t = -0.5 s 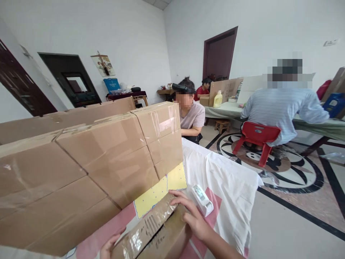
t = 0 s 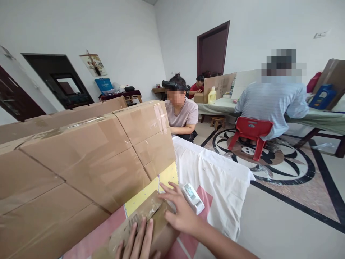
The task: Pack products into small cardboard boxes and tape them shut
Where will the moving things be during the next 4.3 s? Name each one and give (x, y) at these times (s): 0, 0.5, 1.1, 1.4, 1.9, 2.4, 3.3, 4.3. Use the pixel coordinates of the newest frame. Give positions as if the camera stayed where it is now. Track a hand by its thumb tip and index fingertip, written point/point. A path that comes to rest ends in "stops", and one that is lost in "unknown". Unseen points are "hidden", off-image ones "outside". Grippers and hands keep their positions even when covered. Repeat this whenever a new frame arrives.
small cardboard box: (143, 234) (129, 230) stops
white tape dispenser: (193, 198) (193, 198) (191, 194) (191, 194) (191, 194) (192, 192) (187, 199) (186, 191)
right hand: (167, 210)/(158, 193) (181, 168)/(179, 170) (176, 169)/(175, 177) (176, 170)/(177, 178) (176, 170)/(177, 178) (176, 169)/(178, 178) (175, 180)/(174, 185) (177, 169)/(174, 181)

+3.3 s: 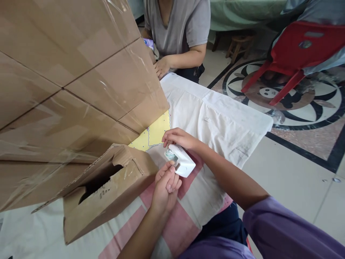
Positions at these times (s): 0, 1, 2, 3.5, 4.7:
white tape dispenser: (180, 160) (177, 151) (181, 154) (190, 141) (190, 140)
left hand: (175, 167)/(175, 165) (184, 161)/(181, 167) (190, 165)/(188, 169) (196, 152)/(191, 156) (195, 154)/(191, 156)
right hand: (164, 138)/(164, 143) (166, 125)/(164, 138) (163, 139)/(162, 145) (182, 119)/(178, 119) (181, 120)/(179, 120)

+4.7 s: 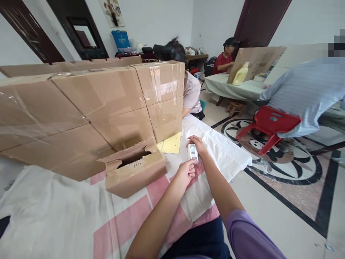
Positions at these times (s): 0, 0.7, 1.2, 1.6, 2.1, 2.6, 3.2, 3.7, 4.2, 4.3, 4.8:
strip of clear tape: hidden hidden hidden hidden hidden hidden hidden (191, 171) (157, 162) (150, 161) (144, 159)
left hand: (196, 160)/(193, 161) (196, 163)/(193, 166) (198, 158)/(194, 164) (199, 160)/(194, 168) (198, 165)/(193, 168) (198, 164)/(192, 169) (200, 165)/(192, 171) (192, 172)/(186, 180) (153, 166)/(147, 178) (151, 167)/(144, 179) (145, 165)/(137, 176)
right hand: (190, 139)/(188, 139) (190, 138)/(189, 139) (191, 138)/(189, 138) (192, 138)/(190, 138) (192, 139)/(191, 139) (192, 139)/(190, 140) (191, 139)/(190, 141) (198, 141)/(198, 144) (162, 156)/(162, 156) (149, 158)/(151, 158) (141, 156)/(143, 148)

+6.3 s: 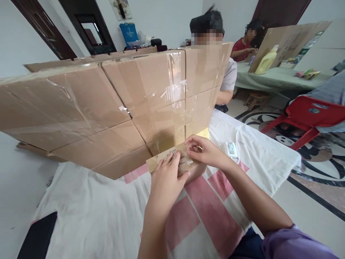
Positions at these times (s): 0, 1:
left hand: (185, 171)/(182, 152) (183, 179)/(188, 165)

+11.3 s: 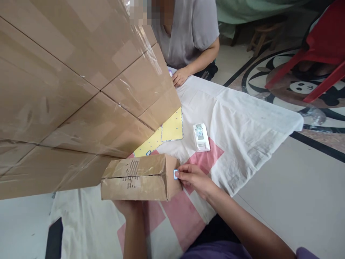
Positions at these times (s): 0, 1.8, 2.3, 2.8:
small cardboard box: hidden (138, 180) (133, 189) (135, 194)
small blue-edged label sticker: (176, 174) (173, 188) (164, 188) (161, 200)
right hand: (172, 174)/(177, 178) (170, 190)/(176, 167) (162, 195)/(169, 174) (160, 204)/(165, 186)

